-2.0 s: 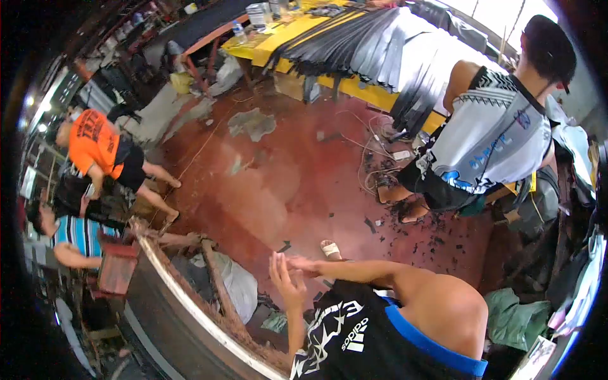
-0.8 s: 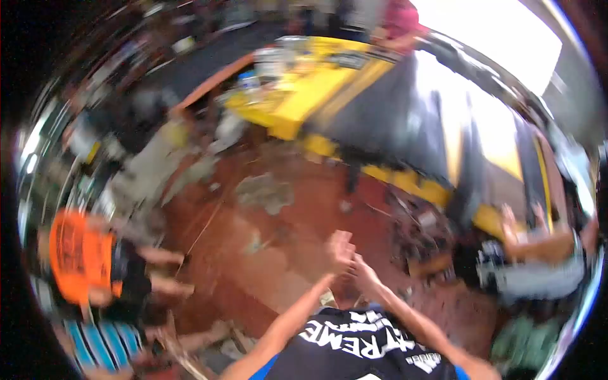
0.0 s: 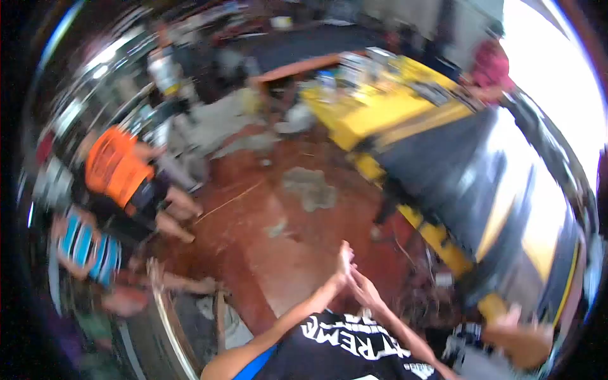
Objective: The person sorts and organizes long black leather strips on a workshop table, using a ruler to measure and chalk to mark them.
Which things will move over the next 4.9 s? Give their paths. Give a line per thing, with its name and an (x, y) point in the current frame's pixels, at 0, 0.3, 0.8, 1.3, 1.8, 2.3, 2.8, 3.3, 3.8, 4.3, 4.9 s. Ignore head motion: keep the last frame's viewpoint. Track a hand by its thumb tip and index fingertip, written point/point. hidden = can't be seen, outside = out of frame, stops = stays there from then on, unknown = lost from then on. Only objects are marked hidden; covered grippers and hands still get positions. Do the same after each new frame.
narrow bundle of black leather strips: (508, 223) (508, 223) (508, 223) (508, 223) (508, 223) (506, 247) (503, 249) (506, 245) (508, 244) (508, 243) (512, 234)
left hand: (319, 233)/(325, 233) (363, 248)/(362, 247) (405, 309)/(405, 309) (426, 303)/(426, 300) (444, 284)/(444, 282) (472, 277)/(473, 271) (480, 280)/(478, 272) (482, 282)/(479, 272) (486, 279)/(480, 270) (490, 270)/(486, 269) (488, 264)/(484, 264)
right hand: (347, 278)/(346, 266) (364, 285)/(360, 281) (439, 318)/(436, 315) (477, 298)/(480, 303) (486, 287)/(481, 294) (485, 287)/(479, 292) (487, 286)/(483, 290) (484, 284)/(482, 292) (494, 284)/(490, 284) (493, 284)/(490, 288) (485, 272)/(487, 274)

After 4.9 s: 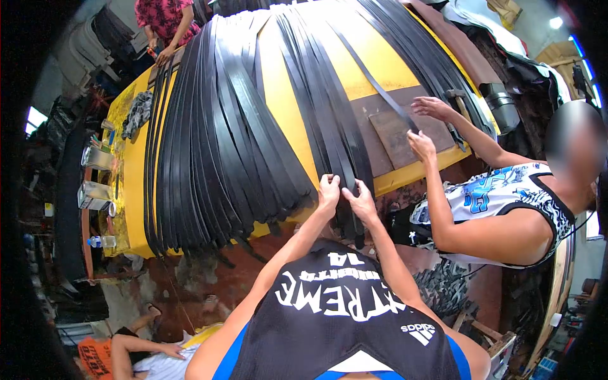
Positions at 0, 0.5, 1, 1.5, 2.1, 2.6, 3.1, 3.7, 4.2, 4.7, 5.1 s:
narrow bundle of black leather strips: (323, 112) (327, 123) (328, 123) (326, 125) (332, 124) (337, 133) stops
left hand: (336, 175)/(334, 176) (332, 176)/(331, 178) (339, 181)/(338, 184) (345, 181)/(337, 170) (334, 179)/(322, 174) (347, 181)/(327, 176) (348, 181)/(329, 177) (332, 172)/(323, 176) (337, 178)/(328, 176) (343, 182)/(334, 179) (346, 182)/(336, 178)
right hand: (343, 188)/(349, 179) (349, 184)/(356, 182) (351, 182)/(359, 181) (348, 184)/(361, 177) (362, 203)/(367, 193) (354, 196)/(371, 187) (359, 193)/(376, 183) (332, 210)/(347, 188) (363, 198)/(375, 190) (356, 198)/(376, 185) (353, 194)/(371, 183)

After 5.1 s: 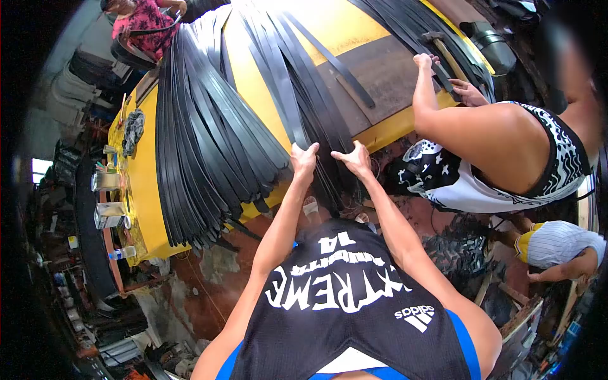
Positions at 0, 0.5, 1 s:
right hand: (332, 155)/(353, 141) (335, 154)/(353, 140) (331, 148)/(335, 145)

